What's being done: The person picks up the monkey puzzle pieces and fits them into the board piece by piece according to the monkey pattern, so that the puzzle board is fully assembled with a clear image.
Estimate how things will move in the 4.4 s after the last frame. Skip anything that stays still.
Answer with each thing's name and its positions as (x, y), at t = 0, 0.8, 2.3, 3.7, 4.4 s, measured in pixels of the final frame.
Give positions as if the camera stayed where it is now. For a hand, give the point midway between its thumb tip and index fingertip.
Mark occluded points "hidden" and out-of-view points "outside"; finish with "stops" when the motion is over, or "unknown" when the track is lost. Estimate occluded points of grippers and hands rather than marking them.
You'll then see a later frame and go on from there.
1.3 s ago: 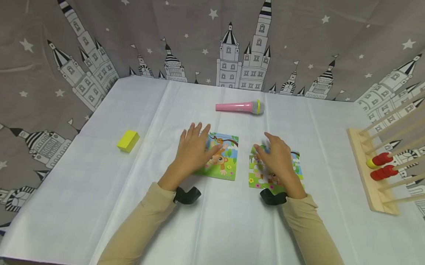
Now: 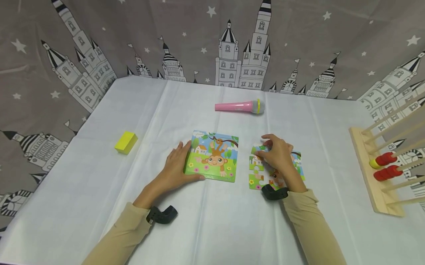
sky and cloud corner puzzle piece: (258, 149) (257, 149) (200, 138) stops
right hand: (250, 144) (245, 148) (191, 138) (193, 137) (197, 136)

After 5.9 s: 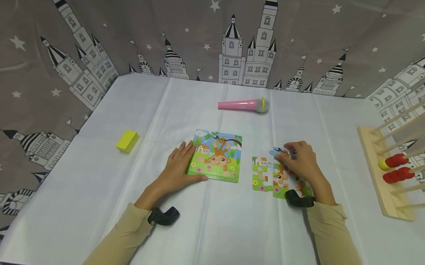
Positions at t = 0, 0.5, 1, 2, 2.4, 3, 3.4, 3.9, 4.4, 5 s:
monkey tail and branch puzzle piece: (279, 153) (279, 152) (280, 153) (271, 153) (264, 153) (241, 145) (218, 139) stops
right hand: (273, 150) (272, 152) (272, 152) (264, 148) (258, 150) (233, 143) (212, 137) stops

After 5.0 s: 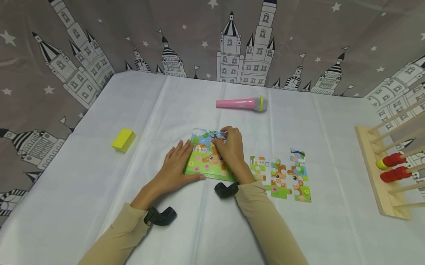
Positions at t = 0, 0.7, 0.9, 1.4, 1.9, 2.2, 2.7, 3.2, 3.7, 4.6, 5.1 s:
branch tip corner puzzle piece: (297, 156) (297, 156) (297, 156) (297, 156) (297, 156) (297, 156) (297, 156) (298, 154) (295, 152) (279, 149) (248, 143)
right hand: (209, 135) (208, 137) (209, 136) (218, 134) (268, 142) (295, 146) (293, 153) (290, 156) (289, 149) (268, 146) (239, 141)

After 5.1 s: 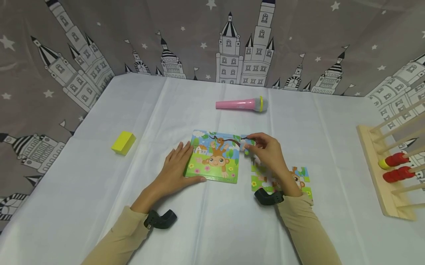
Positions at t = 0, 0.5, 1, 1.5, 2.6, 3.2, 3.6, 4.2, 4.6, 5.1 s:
branch tip corner puzzle piece: (248, 144) (230, 142) stops
right hand: (238, 142) (221, 140) (221, 140) (221, 141) (221, 141) (222, 140) (227, 142) (253, 157) (255, 163) (255, 164)

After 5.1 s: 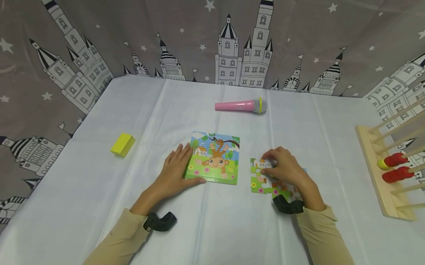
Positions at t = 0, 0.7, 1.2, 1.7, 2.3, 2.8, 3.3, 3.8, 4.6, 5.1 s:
little house puzzle piece: (258, 165) (255, 166) (250, 164) (241, 161) (214, 155) (201, 153) stops
right hand: (255, 165) (251, 163) (244, 163) (235, 158) (207, 151) (196, 149) (194, 149) (194, 149) (181, 168) (183, 168)

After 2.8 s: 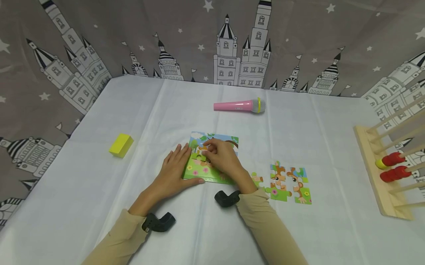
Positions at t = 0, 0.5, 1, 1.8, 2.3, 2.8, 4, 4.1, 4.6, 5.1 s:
right hand: (195, 149) (193, 149) (193, 150) (180, 169) (181, 169) (183, 167) (273, 157) (274, 158) (271, 169) (269, 170)

